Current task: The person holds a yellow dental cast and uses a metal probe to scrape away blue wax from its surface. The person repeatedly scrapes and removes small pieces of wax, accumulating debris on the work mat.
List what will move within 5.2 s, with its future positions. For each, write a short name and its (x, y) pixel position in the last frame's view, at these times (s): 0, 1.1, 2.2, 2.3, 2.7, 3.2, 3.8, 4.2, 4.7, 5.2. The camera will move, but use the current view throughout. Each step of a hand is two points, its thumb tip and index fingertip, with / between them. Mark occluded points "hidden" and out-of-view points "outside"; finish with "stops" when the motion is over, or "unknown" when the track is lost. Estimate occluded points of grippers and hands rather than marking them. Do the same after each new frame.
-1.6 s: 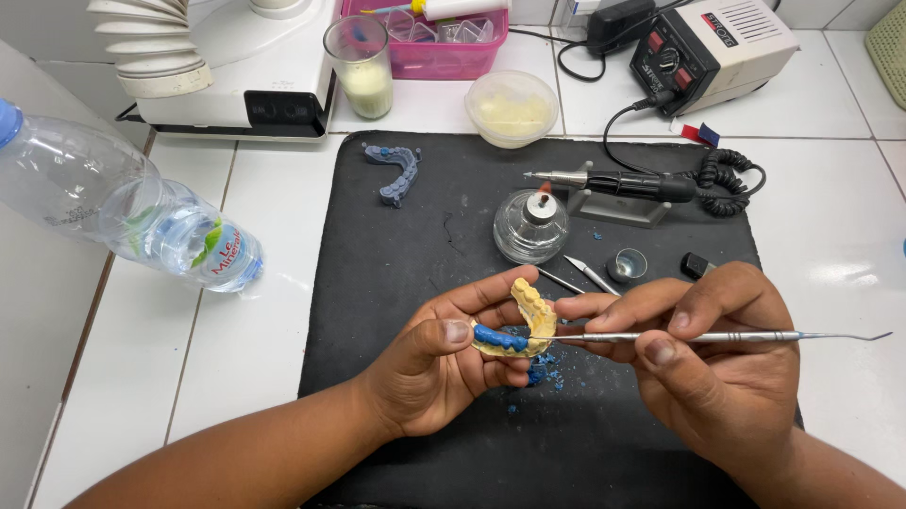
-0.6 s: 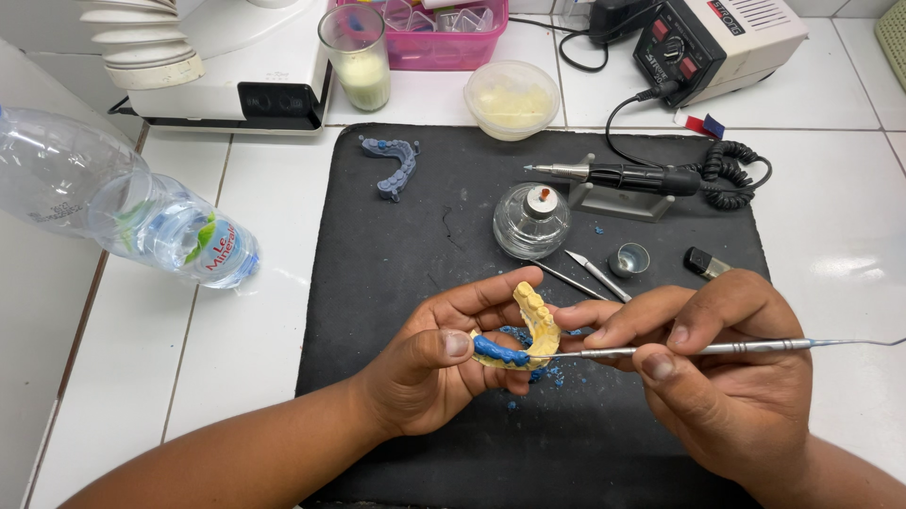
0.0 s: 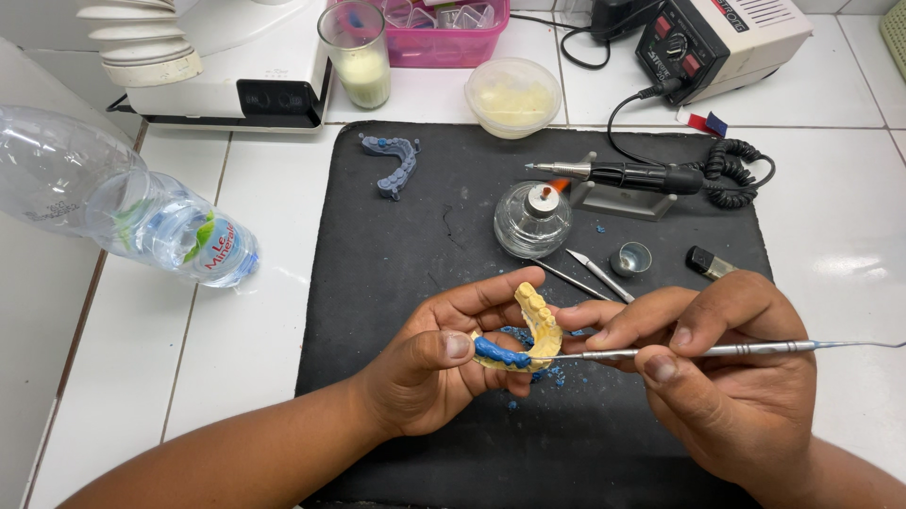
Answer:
yellow dental cast with blue wax: (539, 336) (539, 340) (524, 323) (524, 324) (525, 326) (514, 308) (509, 290) (507, 282) (518, 288) (535, 330)
metal dental probe: (719, 349) (716, 353) (621, 266) (621, 266) (617, 264) (644, 264) (654, 273) (679, 205) (672, 207) (703, 330)
left hand: (468, 336)/(540, 278) (471, 337)/(542, 279) (462, 349)/(509, 251) (461, 349)/(510, 251) (462, 351)/(511, 255) (452, 335)/(497, 241) (468, 314)/(488, 230) (468, 308)/(480, 226) (476, 311)/(490, 234) (464, 326)/(535, 274)
right hand: (653, 355)/(682, 345) (657, 357)/(687, 347) (575, 284)/(587, 280) (573, 285)/(586, 280) (573, 286)/(584, 280) (594, 282)/(607, 276) (604, 289)/(619, 284) (635, 193)/(653, 186) (626, 193)/(645, 188) (653, 340)/(684, 331)

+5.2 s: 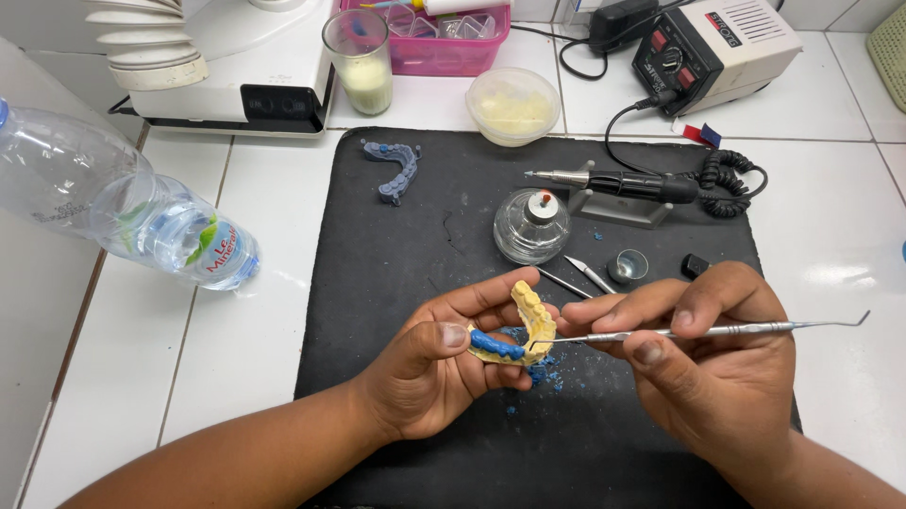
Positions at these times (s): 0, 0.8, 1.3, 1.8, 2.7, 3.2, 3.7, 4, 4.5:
yellow dental cast with blue wax: (534, 332) (534, 362) (534, 365) (536, 365) (537, 367) (537, 369) (541, 364) (542, 350) (539, 363)
metal dental probe: (699, 332) (709, 390) (711, 393) (712, 394) (712, 394) (711, 396) (722, 360) (702, 256) (666, 265)
left hand: (464, 327)/(534, 277) (460, 351)/(546, 293) (461, 354)/(547, 296) (464, 353)/(549, 297) (463, 355)/(549, 300) (462, 355)/(551, 300) (471, 362)/(547, 293) (486, 383)/(531, 282) (493, 413)/(528, 320)
right hand: (650, 342)/(681, 333) (631, 397)/(676, 384) (628, 402)/(673, 391) (627, 400)/(673, 393) (632, 398)/(678, 392) (634, 399)/(679, 394) (678, 362)/(718, 349) (638, 264)/(663, 255) (612, 279)/(634, 270)

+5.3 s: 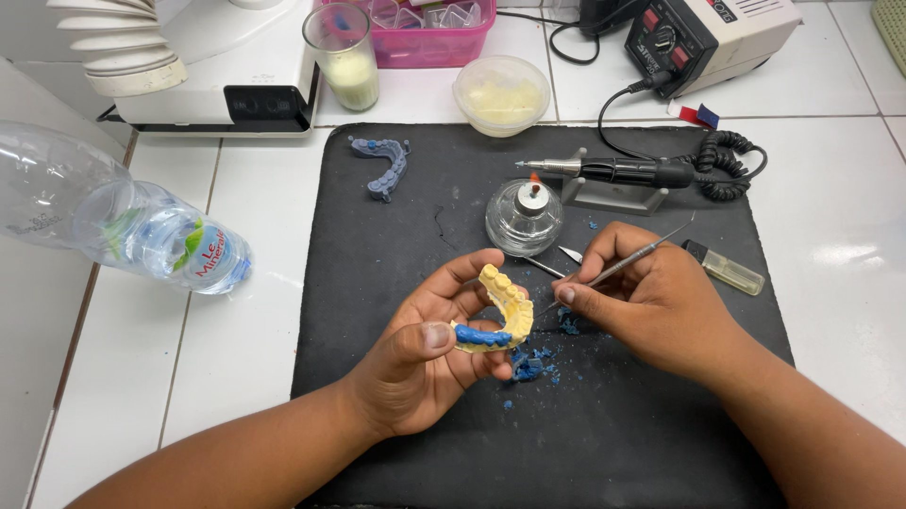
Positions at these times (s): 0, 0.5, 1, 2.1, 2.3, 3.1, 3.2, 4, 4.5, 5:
metal dental probe: (620, 264) (619, 265) (623, 263) (614, 285) (613, 285) (614, 286) (614, 287) (612, 289) (610, 294) (638, 263)
left hand: (451, 327)/(501, 257) (493, 362)/(482, 266) (499, 373)/(480, 272) (487, 352)/(476, 257) (487, 353)/(478, 258) (487, 354)/(480, 259) (486, 354)/(480, 259) (488, 357)/(482, 260) (483, 355)/(480, 260) (479, 353)/(477, 259)
right hand: (565, 292)/(586, 285) (566, 290)/(589, 283) (571, 286)/(588, 279) (556, 317)/(577, 306) (556, 318)/(574, 307) (555, 320)/(575, 311) (555, 320)/(577, 312) (554, 320)/(573, 321) (554, 324)/(574, 323) (582, 293)/(600, 284)

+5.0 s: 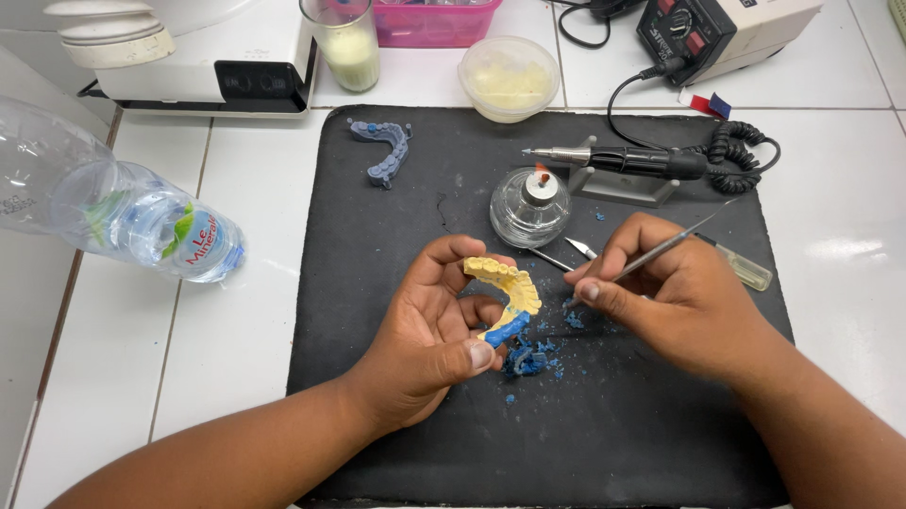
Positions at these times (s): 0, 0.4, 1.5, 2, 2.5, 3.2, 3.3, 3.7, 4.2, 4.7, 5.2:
yellow dental cast with blue wax: (518, 294) (525, 292) (520, 284) (515, 280) (519, 283) (522, 288) (515, 283) (462, 228) (482, 241) (486, 245) (493, 251)
metal dental probe: (651, 254) (699, 183) (677, 176) (702, 261) (739, 244) (673, 190) (673, 189) (627, 288) (604, 284) (632, 266) (671, 182)
left hand: (486, 346)/(483, 247) (493, 347)/(489, 244) (482, 328)/(482, 232) (470, 314)/(483, 224) (470, 319)/(490, 227) (474, 322)/(491, 230) (465, 315)/(482, 224) (418, 265)/(426, 177) (437, 275)/(447, 186) (441, 281)/(450, 190) (449, 288)/(459, 198)
right hand: (591, 284)/(610, 276) (637, 175)/(669, 170) (619, 170)/(647, 169) (658, 259)/(681, 247) (683, 233)/(713, 230) (622, 177)/(647, 177) (630, 178)/(653, 176) (591, 308)/(616, 294) (561, 319)/(585, 306) (588, 285)/(609, 274) (620, 173)/(646, 168)

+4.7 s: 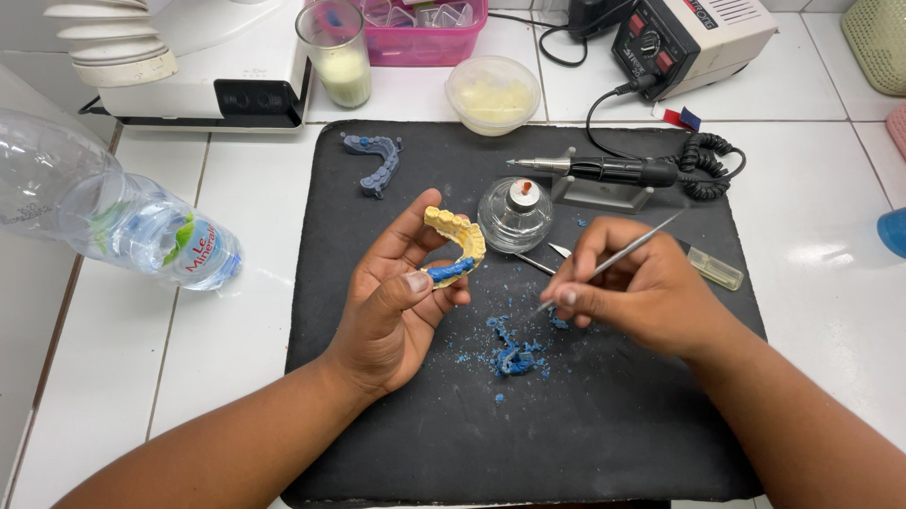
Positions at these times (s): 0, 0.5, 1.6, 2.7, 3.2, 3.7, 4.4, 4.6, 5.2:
yellow dental cast with blue wax: (470, 246) (477, 252) (511, 310) (516, 319) (518, 319) (519, 321) (514, 314) (474, 262) (489, 275)
metal dental probe: (606, 264) (638, 187) (669, 310) (676, 318) (675, 316) (678, 317) (692, 310) (690, 251) (623, 256)
left hand: (428, 278)/(437, 197) (435, 285)/(446, 204) (451, 316)/(510, 259) (457, 324)/(513, 265) (459, 326)/(515, 266) (459, 326)/(515, 266) (455, 322)/(508, 257) (421, 284)/(459, 214) (438, 295)/(473, 224)
right hand: (567, 283)/(586, 273) (592, 178)/(616, 175) (615, 322)/(642, 303) (605, 331)/(638, 318) (606, 332)/(639, 319) (607, 332)/(639, 319) (636, 319)/(673, 308) (622, 275)/(650, 267) (575, 285)/(598, 278)

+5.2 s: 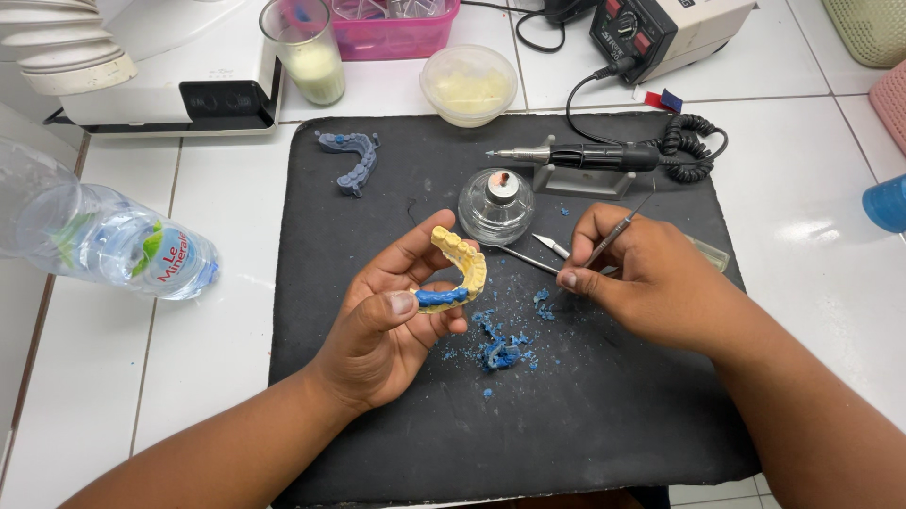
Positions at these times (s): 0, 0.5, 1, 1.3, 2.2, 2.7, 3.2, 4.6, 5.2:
yellow dental cast with blue wax: (469, 271) (474, 276) (473, 277) (475, 276) (471, 274) (478, 280) (470, 283) (495, 329) (494, 328)
metal dental probe: (606, 245) (600, 246) (622, 229) (595, 257) (636, 181) (615, 178) (619, 225) (650, 324) (653, 325)
left hand: (415, 295)/(452, 220) (418, 299)/(458, 224) (419, 298)/(457, 223) (422, 297)/(459, 224) (417, 299)/(455, 223) (423, 304)/(459, 228) (414, 302)/(460, 233) (424, 335)/(495, 269) (424, 334)/(494, 270)
right hand: (559, 276)/(583, 269) (564, 275)/(584, 266) (578, 259)/(597, 250) (566, 279)/(579, 270) (590, 180)/(621, 169) (573, 172)/(599, 163) (601, 222)/(618, 208) (598, 339)/(634, 319) (598, 340)/(633, 321)

